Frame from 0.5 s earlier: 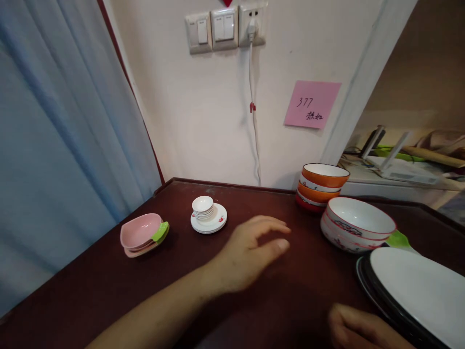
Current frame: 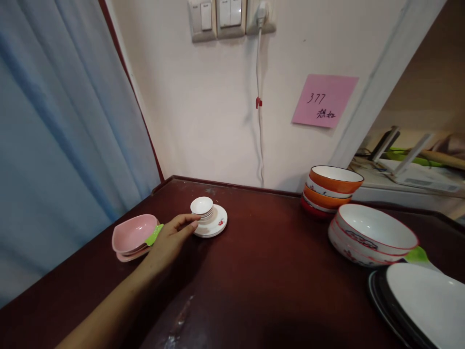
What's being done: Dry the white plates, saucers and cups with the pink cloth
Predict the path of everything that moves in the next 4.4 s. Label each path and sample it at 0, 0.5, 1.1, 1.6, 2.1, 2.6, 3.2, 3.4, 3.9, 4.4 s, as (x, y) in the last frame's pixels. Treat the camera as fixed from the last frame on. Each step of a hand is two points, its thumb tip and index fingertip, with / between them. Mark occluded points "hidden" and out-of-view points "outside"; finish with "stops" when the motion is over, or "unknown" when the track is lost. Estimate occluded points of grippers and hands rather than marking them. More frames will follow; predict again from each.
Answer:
pink cloth: hidden hidden (280, 259) (277, 242) (280, 235) (261, 186) (265, 198) (267, 196) (269, 200) (273, 209)
small white saucer: (202, 206) (202, 205) (202, 205) (243, 198) (255, 202) (252, 199) (261, 193) (262, 189) (265, 187) (268, 186)
left hand: (201, 221)/(201, 217) (199, 201)/(192, 206) (200, 198)/(191, 203) (235, 187)/(222, 199) (249, 191)/(261, 195) (253, 180)/(267, 181) (262, 181)/(266, 172) (257, 180)/(261, 171) (255, 179)/(265, 172) (269, 183)/(272, 175)

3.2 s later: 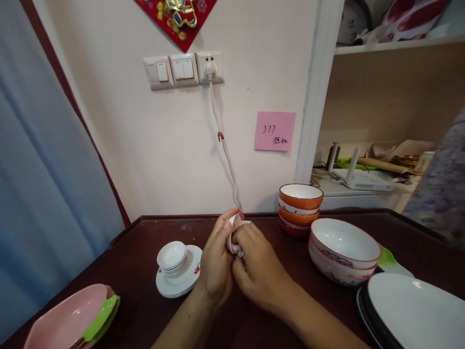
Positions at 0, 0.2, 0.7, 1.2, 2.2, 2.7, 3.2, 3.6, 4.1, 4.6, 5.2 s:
pink cloth: (237, 238) (235, 238) (237, 245) (243, 255) (240, 248) (235, 251) (234, 255) (239, 276) (237, 270) (237, 257) (231, 251)
left hand: (229, 220)/(234, 208) (224, 219)/(229, 207) (221, 220)/(232, 209) (233, 226)/(238, 213) (229, 226)/(233, 208) (221, 220)/(228, 208) (219, 217)/(228, 207) (221, 219)/(233, 209) (227, 221)/(235, 210) (219, 218)/(233, 208) (214, 217)/(229, 207)
right hand: (241, 258)/(230, 249) (242, 256)/(226, 234) (240, 256)/(229, 247) (241, 260)/(228, 252) (245, 254)/(227, 243) (245, 250)/(224, 229) (245, 254)/(222, 233) (245, 262)/(223, 255) (243, 261)/(227, 255) (246, 270)/(224, 256) (236, 276)/(212, 254)

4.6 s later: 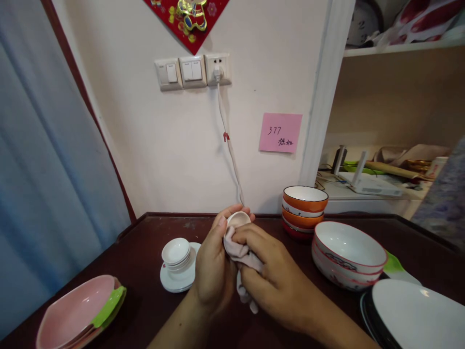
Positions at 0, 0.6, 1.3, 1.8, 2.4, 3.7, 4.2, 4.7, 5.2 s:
pink cloth: (240, 254) (235, 248) (241, 229) (237, 232) (249, 238) (247, 265) (248, 271) (245, 276) (241, 247)
small white saucer: (238, 225) (232, 224) (228, 224) (231, 221) (237, 216) (239, 230) (239, 236) (234, 241) (236, 240)
left hand: (224, 216)/(237, 206) (219, 215)/(233, 205) (216, 213)/(228, 204) (219, 213)/(231, 205) (229, 212)/(245, 206) (235, 228)/(238, 220) (236, 236)/(238, 227) (226, 231)/(244, 234) (227, 232)/(244, 232)
right hand: (249, 267)/(228, 252) (239, 272)/(217, 250) (240, 261)/(220, 245) (237, 265)/(217, 248) (250, 246)/(236, 241) (246, 248)/(240, 243) (242, 252)/(238, 247) (235, 266)/(232, 251) (235, 262)/(231, 251)

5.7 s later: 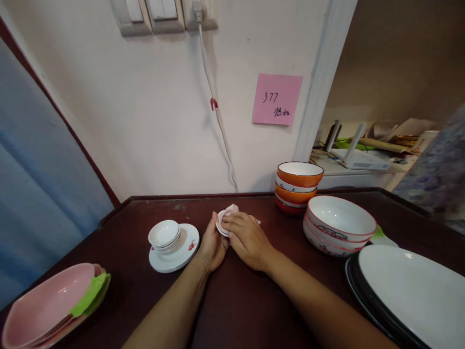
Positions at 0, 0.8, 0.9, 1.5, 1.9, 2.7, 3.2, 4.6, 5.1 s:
pink cloth: (230, 214) (252, 246) (250, 250) (252, 240) (253, 246) (252, 245) (251, 246) (250, 246) (247, 252)
small white saucer: (225, 222) (239, 224) (240, 223) (240, 228) (243, 220) stops
left hand: (218, 212)/(233, 209) (242, 231)/(240, 212) (246, 236)/(238, 210) (233, 218)/(246, 221) (241, 225)/(246, 216) (241, 226)/(246, 213) (243, 232)/(244, 212) (240, 226)/(243, 211) (241, 229)/(240, 210)
right hand: (230, 234)/(219, 228) (241, 217)/(245, 218) (241, 217)/(242, 222) (244, 217)/(240, 214) (249, 213)/(245, 213) (249, 215)/(244, 213) (247, 217)/(243, 214) (248, 215)/(245, 214) (247, 216)/(247, 218)

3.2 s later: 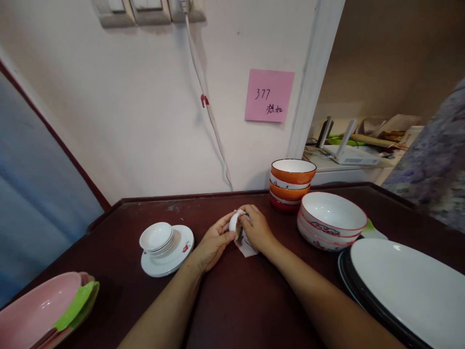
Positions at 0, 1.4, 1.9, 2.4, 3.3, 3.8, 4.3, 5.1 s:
pink cloth: (246, 245) (245, 245) (242, 251) (243, 249) (241, 248) (247, 227) (235, 222) (242, 227)
small white saucer: (235, 221) (237, 222) (236, 222) (236, 223) (231, 222) (228, 214) (227, 221) (229, 218)
left hand: (237, 232)/(238, 211) (234, 226)/(237, 211) (235, 229)/(234, 210) (229, 221)/(234, 211) (223, 217)/(226, 213) (231, 219)/(225, 217) (234, 225)/(228, 221) (234, 224)/(228, 220)
right hand: (242, 216)/(238, 214) (243, 214)/(240, 214) (241, 215)/(242, 217) (239, 215)/(243, 214) (234, 220)/(233, 216) (254, 204)/(251, 201) (236, 217)/(228, 212) (240, 210)/(236, 205)

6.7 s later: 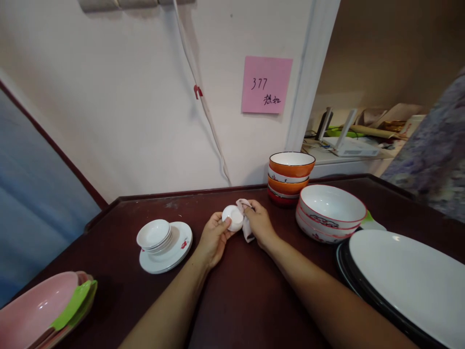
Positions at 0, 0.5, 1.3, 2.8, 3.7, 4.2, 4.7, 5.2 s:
pink cloth: (246, 221) (238, 209) (242, 208) (245, 210) (235, 211) (239, 234) (244, 235) (247, 235)
small white saucer: (232, 218) (220, 214) (218, 220) (216, 210) (216, 219) (231, 210) stops
left hand: (231, 216)/(228, 216) (213, 211)/(218, 208) (213, 211)/(225, 209) (215, 211)/(214, 208) (218, 213)/(218, 209) (233, 218)/(231, 210) (228, 216)/(221, 203) (226, 214)/(230, 206)
right hand: (244, 205)/(240, 204) (231, 230)/(215, 230) (225, 232)/(214, 230) (231, 227)/(217, 212) (224, 231)/(208, 216) (233, 217)/(225, 207) (239, 208)/(233, 206) (240, 206)/(239, 205)

